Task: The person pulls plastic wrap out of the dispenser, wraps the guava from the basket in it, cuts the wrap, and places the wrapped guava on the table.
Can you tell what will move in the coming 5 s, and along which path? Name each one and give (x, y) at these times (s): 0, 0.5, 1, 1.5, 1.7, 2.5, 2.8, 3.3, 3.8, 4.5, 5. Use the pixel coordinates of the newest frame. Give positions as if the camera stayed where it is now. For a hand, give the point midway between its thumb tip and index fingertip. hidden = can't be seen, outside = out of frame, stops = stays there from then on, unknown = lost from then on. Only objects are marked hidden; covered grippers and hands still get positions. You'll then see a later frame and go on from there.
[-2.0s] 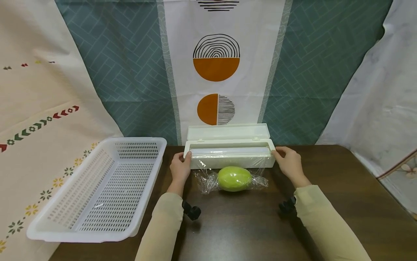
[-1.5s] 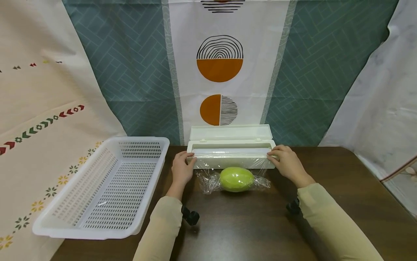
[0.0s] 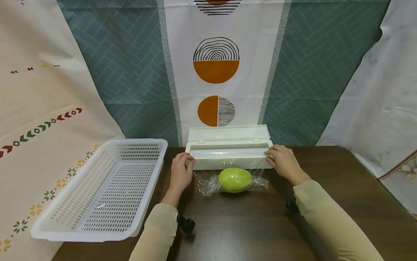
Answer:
green guava: (235, 180) (236, 181) (236, 183) (236, 184) (235, 184) (236, 189) (237, 197) stops
clear plastic wrap sheet: (231, 174) (232, 176) (232, 177) (233, 179) (233, 180) (235, 186) (234, 192) (235, 195) stops
left hand: (192, 161) (192, 162) (193, 162) (191, 164) (191, 165) (188, 174) (187, 180) (184, 193) (186, 208) (188, 206) (191, 192)
right hand: (264, 157) (264, 157) (266, 158) (270, 162) (271, 165) (275, 179) (278, 187) (281, 198) (280, 210) (277, 209) (281, 202)

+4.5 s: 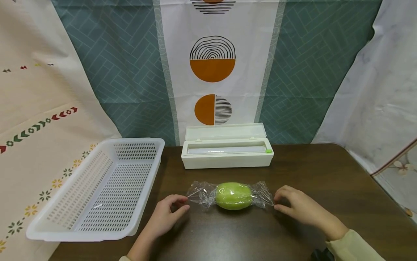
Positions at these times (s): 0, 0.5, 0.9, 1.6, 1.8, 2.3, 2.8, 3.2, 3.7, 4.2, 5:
green guava: (233, 196) (233, 196) (233, 196) (234, 196) (235, 196) (234, 192) (234, 189) (231, 183) (227, 178) stops
clear plastic wrap sheet: (231, 195) (232, 196) (233, 195) (233, 195) (234, 195) (233, 192) (233, 189) (231, 183) (227, 178) stops
left hand: (186, 204) (189, 190) (201, 185) (235, 189) (238, 192) (236, 189) (239, 195) (234, 185) (229, 179) stops
right hand: (273, 205) (277, 199) (275, 192) (248, 182) (246, 185) (246, 185) (246, 182) (245, 181) (243, 181) (247, 178) (251, 174)

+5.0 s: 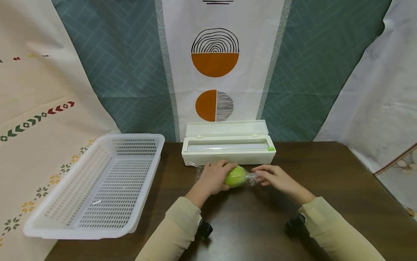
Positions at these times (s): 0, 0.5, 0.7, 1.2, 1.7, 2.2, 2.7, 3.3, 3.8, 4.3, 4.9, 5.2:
right hand: (252, 172) (245, 179) (245, 181) (245, 181) (251, 175) (245, 177) (244, 175) (247, 171) (245, 175) (242, 177) (244, 181) (244, 182)

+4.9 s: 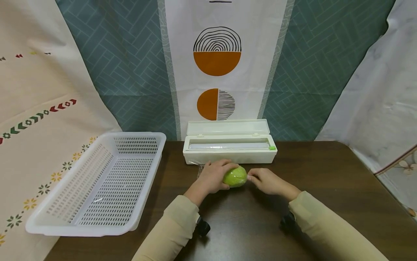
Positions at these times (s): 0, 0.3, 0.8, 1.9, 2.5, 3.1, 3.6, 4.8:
left hand: (233, 177) (233, 178) (232, 177) (232, 177) (230, 174) (225, 174) (212, 174) (208, 176)
right hand: (245, 180) (245, 181) (246, 178) (245, 182) (235, 173) (229, 175) (229, 175) unknown

